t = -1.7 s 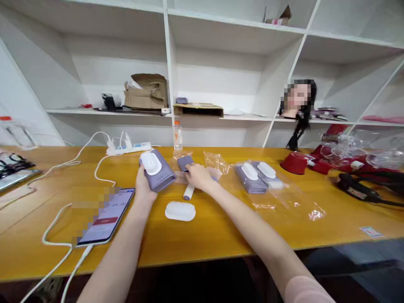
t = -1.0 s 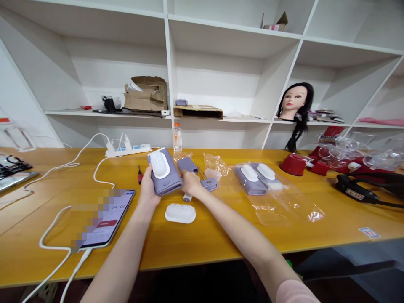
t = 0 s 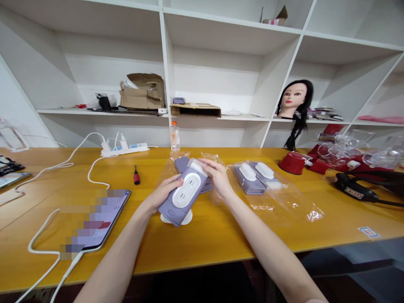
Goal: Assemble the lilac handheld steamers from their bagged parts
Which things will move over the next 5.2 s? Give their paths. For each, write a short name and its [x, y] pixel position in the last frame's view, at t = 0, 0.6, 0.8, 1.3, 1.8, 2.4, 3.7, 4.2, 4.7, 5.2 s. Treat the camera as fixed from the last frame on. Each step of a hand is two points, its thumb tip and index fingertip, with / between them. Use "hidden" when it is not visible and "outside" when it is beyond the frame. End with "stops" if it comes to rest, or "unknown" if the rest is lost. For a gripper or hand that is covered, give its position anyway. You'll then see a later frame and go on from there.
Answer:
lilac steamer with white oval attachment: [184, 192] [184, 191] [184, 191] [182, 191] [180, 184] [159, 172] [159, 173] [152, 170] [176, 178] [206, 212]
clear plastic bag: [215, 162] [215, 162] [215, 162] [215, 162] [215, 162] [215, 162] hidden [221, 180] [222, 175] [223, 167]
small lilac end cap: [207, 186] [207, 186] [207, 186] [207, 186] [207, 186] [200, 186] [194, 188] stops
left hand: [185, 180]/[190, 176] [183, 178]/[187, 170] [183, 179]/[186, 170] [182, 179]/[184, 165] [176, 170]/[179, 160] [148, 163]/[152, 159] [152, 168]/[159, 165] [144, 165]/[149, 159] [167, 173]/[170, 171] [206, 198]/[210, 192]
right hand: [203, 167]/[198, 160] [204, 165]/[201, 158] [202, 168]/[199, 158] [201, 170]/[195, 161] [218, 169]/[214, 158] [204, 191]/[199, 178] unknown

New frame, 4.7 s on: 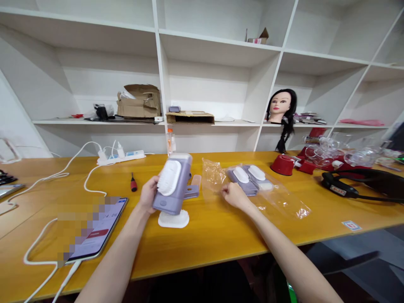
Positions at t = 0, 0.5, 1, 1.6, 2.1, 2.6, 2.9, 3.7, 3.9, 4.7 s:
lilac steamer with white oval attachment: [172, 183] [202, 214] [204, 218] [200, 211] [194, 202] [197, 207] [199, 196] [199, 195] [201, 194] [204, 177]
clear plastic bag: [215, 177] [214, 169] [213, 168] [218, 162] [221, 165] [221, 154] [224, 158] [207, 153] [207, 157] [196, 174]
left hand: [164, 178]/[167, 176] [202, 200]/[206, 194] [205, 204]/[209, 195] [201, 196]/[194, 181] [191, 188]/[190, 178] [199, 193]/[200, 183] [194, 186]/[198, 187] [194, 182]/[192, 183] [194, 183]/[193, 177] [202, 199]/[200, 175]
right hand: [225, 193]/[221, 196] [224, 181]/[222, 181] [221, 178]/[221, 181] [219, 180]/[222, 184] [222, 178]/[221, 182] [213, 183]/[214, 187] [238, 171]/[247, 160] [207, 176]/[203, 175] [208, 177]/[203, 178] [211, 183]/[203, 184]

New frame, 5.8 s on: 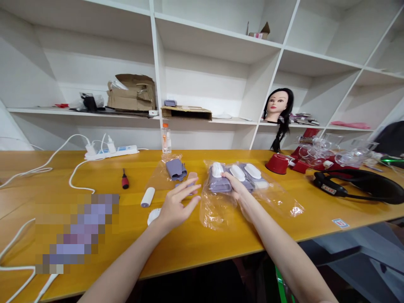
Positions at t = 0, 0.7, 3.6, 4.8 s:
lilac ribbed steamer shell: [176, 169] [176, 169] hidden [168, 167]
left hand: [196, 196]/[202, 187] [164, 170]/[166, 169] unknown
right hand: [221, 174]/[220, 176] [219, 176]/[219, 174] [193, 192]/[191, 186] [192, 190]/[182, 181]

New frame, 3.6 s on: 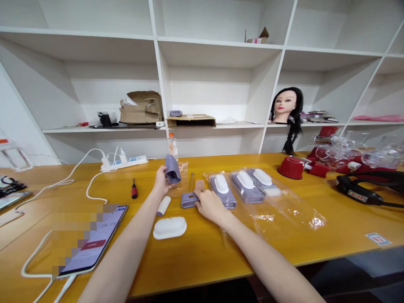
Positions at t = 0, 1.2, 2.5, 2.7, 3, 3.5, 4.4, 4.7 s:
lilac ribbed steamer shell: hidden [173, 177] [156, 174] [158, 175] [161, 175] [163, 175] [165, 178] [167, 178]
small lilac end cap: [189, 199] [181, 202] [181, 195] [181, 195] [182, 196] [184, 197] stops
right hand: [198, 201]/[196, 195] [196, 200]/[185, 191] [181, 212]/[189, 178] [181, 211]/[189, 179] [182, 214]/[190, 178] [184, 214]/[193, 179] stops

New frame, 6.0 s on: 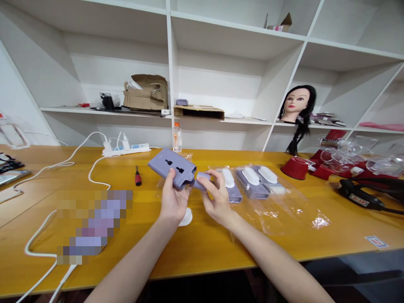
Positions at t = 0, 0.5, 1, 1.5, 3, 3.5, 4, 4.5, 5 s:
lilac ribbed steamer shell: [172, 167] [177, 169] [182, 171] [171, 168] [174, 167] [177, 168] [179, 168] [178, 170] [184, 162]
small lilac end cap: [202, 181] [196, 187] [198, 187] [193, 185] [200, 188] [199, 188] [199, 187] [200, 188] [205, 180]
left hand: [174, 168]/[180, 164] [180, 170]/[186, 168] [183, 172]/[189, 169] [179, 170]/[181, 166] [182, 173]/[183, 168] [184, 173]/[183, 169] [184, 173]/[184, 170] [189, 177]/[187, 173] [187, 171]/[190, 167]
right hand: [206, 190]/[198, 178] [202, 193]/[190, 195] [204, 193]/[192, 196] [189, 202]/[204, 168] [191, 202]/[210, 172] [190, 202]/[209, 172] [188, 203]/[209, 172] [188, 202]/[210, 172] [200, 187]/[206, 170]

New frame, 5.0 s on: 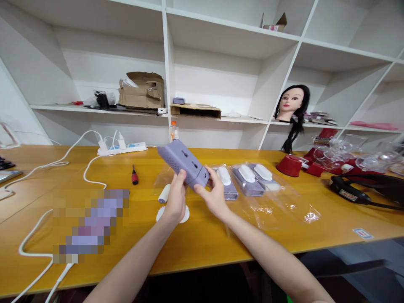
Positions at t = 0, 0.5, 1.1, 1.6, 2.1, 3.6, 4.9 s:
lilac ribbed steamer shell: [181, 161] [177, 167] [176, 167] [177, 168] [178, 169] [173, 168] [169, 167]
small lilac end cap: [201, 178] [193, 185] [195, 187] [197, 188] [197, 190] [195, 189] [197, 186]
left hand: [184, 169]/[187, 165] [176, 164]/[178, 163] [177, 165]/[176, 163] [182, 168]/[175, 164] [185, 172]/[179, 164] [172, 166]/[183, 162] [172, 168]/[177, 157]
right hand: [197, 185]/[202, 169] [209, 171]/[189, 184] [198, 191]/[196, 174] [200, 193]/[196, 176] [201, 195]/[196, 179] [184, 205]/[200, 170] [188, 206]/[200, 168]

